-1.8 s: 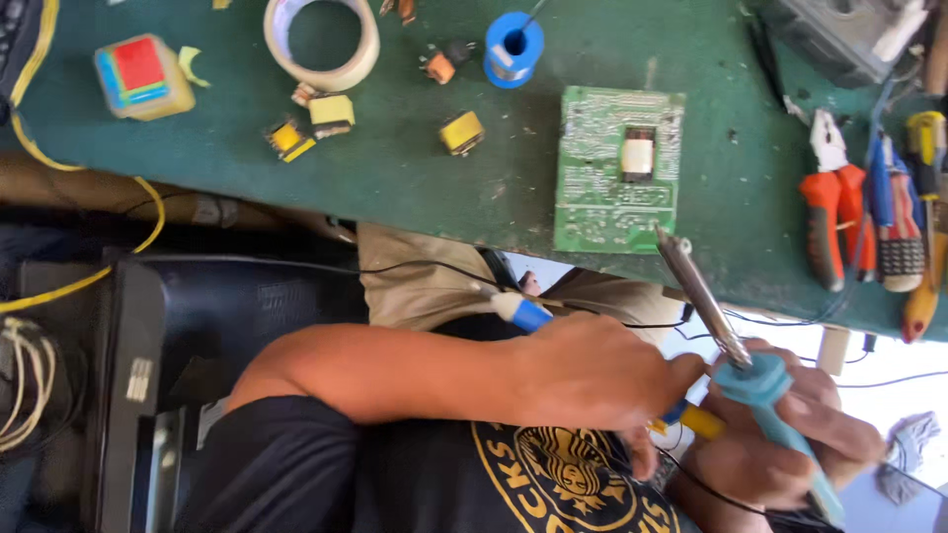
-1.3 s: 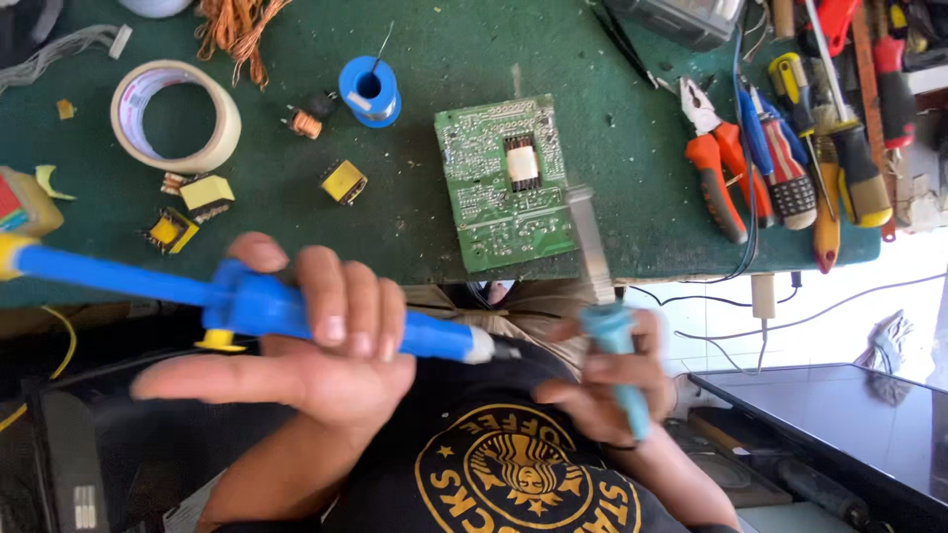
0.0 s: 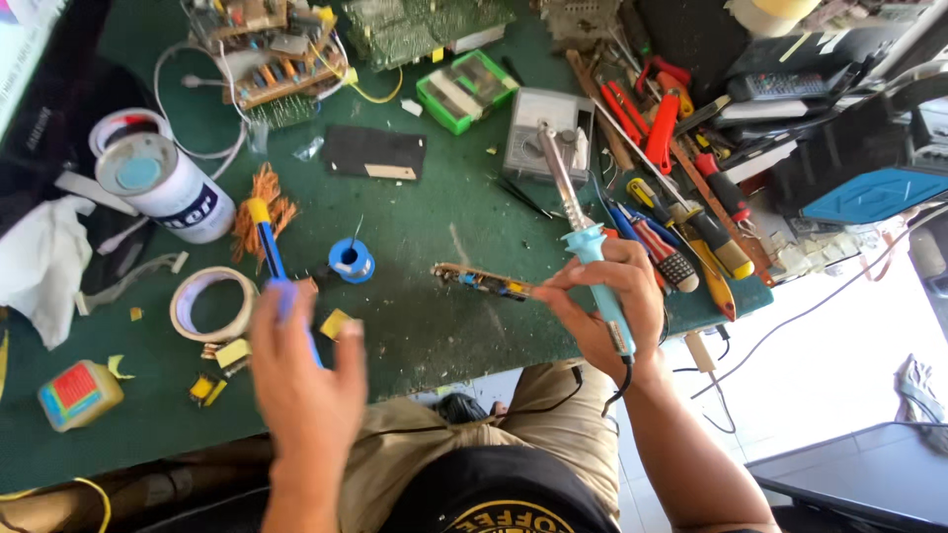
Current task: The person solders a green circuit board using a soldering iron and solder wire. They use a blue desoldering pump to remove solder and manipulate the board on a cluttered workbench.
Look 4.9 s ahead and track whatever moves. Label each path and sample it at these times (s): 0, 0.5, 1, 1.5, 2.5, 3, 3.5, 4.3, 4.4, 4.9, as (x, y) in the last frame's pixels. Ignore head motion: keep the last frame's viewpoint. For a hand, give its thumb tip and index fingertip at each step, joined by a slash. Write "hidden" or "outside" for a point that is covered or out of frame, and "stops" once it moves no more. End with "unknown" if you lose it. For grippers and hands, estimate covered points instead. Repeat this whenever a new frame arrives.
green circuit board: (483, 281) (478, 277) (472, 275) (460, 284) (465, 354) (464, 354) (464, 353) (470, 355) (471, 354) (462, 359)
teal-handled soldering iron: (585, 241) (569, 244) (556, 239) (524, 293) (538, 396) (541, 398) (539, 408) (538, 406) (536, 406) (566, 415)
blue desoldering pump: (284, 299) (275, 316) stops
left hand: (357, 330)/(314, 288) (494, 285)/(440, 225) (482, 290)/(413, 226) (456, 317)/(436, 297) (474, 423)/(462, 403) (471, 464)/(469, 415) (477, 440)/(466, 425) (463, 432)/(462, 416) (461, 430)/(460, 412) (441, 429)/(456, 417)
right hand: (539, 290)/(572, 277) (531, 285)/(557, 272) (521, 279)/(546, 265) (498, 334)/(512, 328) (507, 417)/(513, 412) (513, 418)/(519, 413) (512, 428)/(520, 424) (507, 431)/(518, 431) (507, 431)/(517, 431) (582, 456)/(581, 433)

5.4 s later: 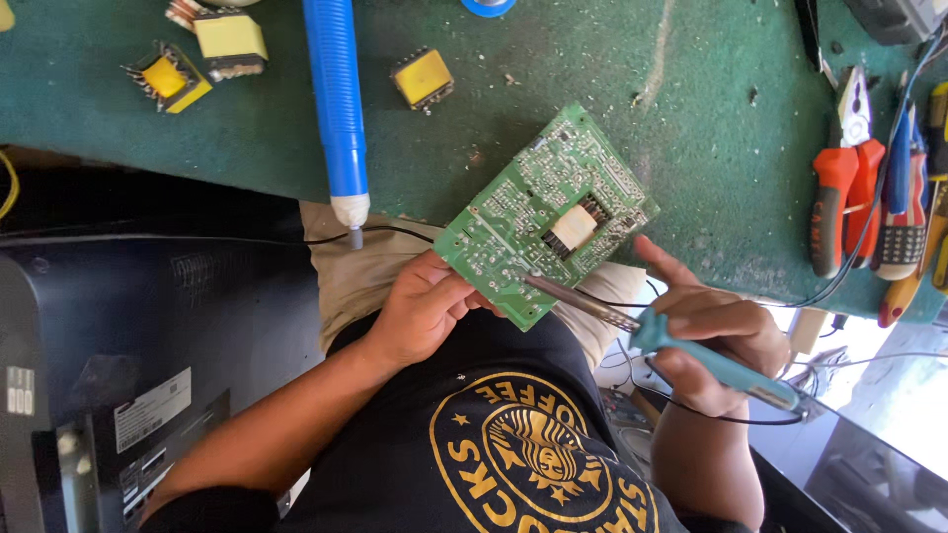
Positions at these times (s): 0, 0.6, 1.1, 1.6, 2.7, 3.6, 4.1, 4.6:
green circuit board: (545, 216) (540, 213) (540, 214) (540, 216) (539, 219) (546, 219) (566, 220) (648, 157)
teal-handled soldering iron: (652, 332) (639, 325) (640, 326) (642, 323) (651, 323) (594, 315) (602, 304) (705, 247)
right hand: (669, 356)/(685, 337) (659, 347)/(674, 328) (661, 345)/(676, 328) (664, 348)/(673, 328) (670, 351)/(685, 331) (558, 385)/(589, 356) (540, 331)/(584, 334) (617, 292)/(704, 274)

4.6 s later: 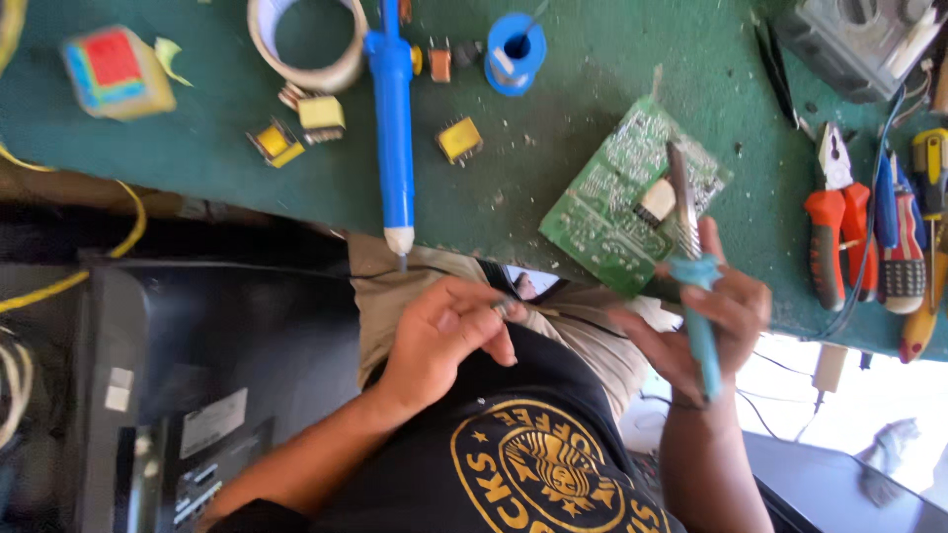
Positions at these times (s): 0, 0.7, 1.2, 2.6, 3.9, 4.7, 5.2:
green circuit board: (634, 197) (676, 208) (695, 211) (724, 293) (653, 247) (653, 251) (621, 234)
teal-handled soldering iron: (693, 272) (873, 243) (870, 229) outside (895, 253) (899, 256) (862, 253)
blue desoldering pump: (391, 81) (391, 81) (391, 81) (391, 81) (391, 81) (391, 81) (414, 95)
small round copper coil: (507, 308) (446, 209) (397, 128) stops
left hand: (493, 313)/(499, 295) (481, 166)/(463, 112) (630, 302)/(654, 285) (608, 287)/(624, 289) (619, 306)/(659, 277) (586, 315)/(644, 202) (451, 157)/(453, 128)
right hand: (621, 315)/(692, 295) (847, 301)/(850, 267) (845, 279)/(857, 241) (921, 320)/(901, 276) (877, 311)/(855, 279) (876, 310)/(856, 276) (876, 298)/(872, 273)

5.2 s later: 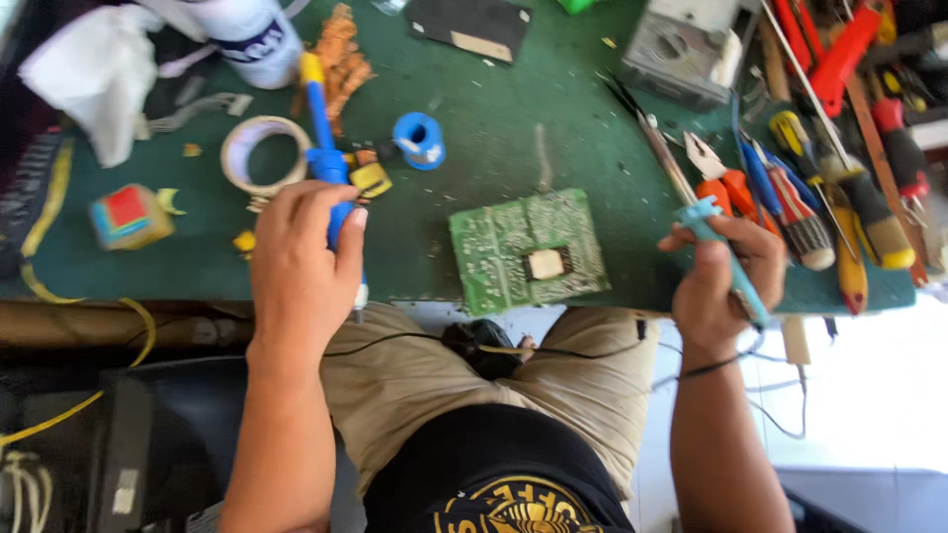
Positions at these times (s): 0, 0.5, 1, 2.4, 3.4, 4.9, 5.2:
teal-handled soldering iron: (698, 216) (914, 370) (643, 336) (657, 238) (585, 307) stops
blue desoldering pump: (332, 181) (255, 160) stops
blue solder wire spool: (419, 141) (423, 141) (517, 356) (395, 289) (425, 271) (434, 267) (435, 267)
left hand: (354, 211)/(353, 192) (452, 171)/(418, 100) (557, 353)/(550, 358) (453, 284)/(425, 267) (450, 253)/(440, 238) (454, 251)/(448, 227) (454, 249)/(449, 227)
right hand: (716, 245)/(718, 231) (940, 389)/(913, 361) (594, 402)/(639, 383) (622, 312)/(635, 259) (598, 325)/(606, 312) stops

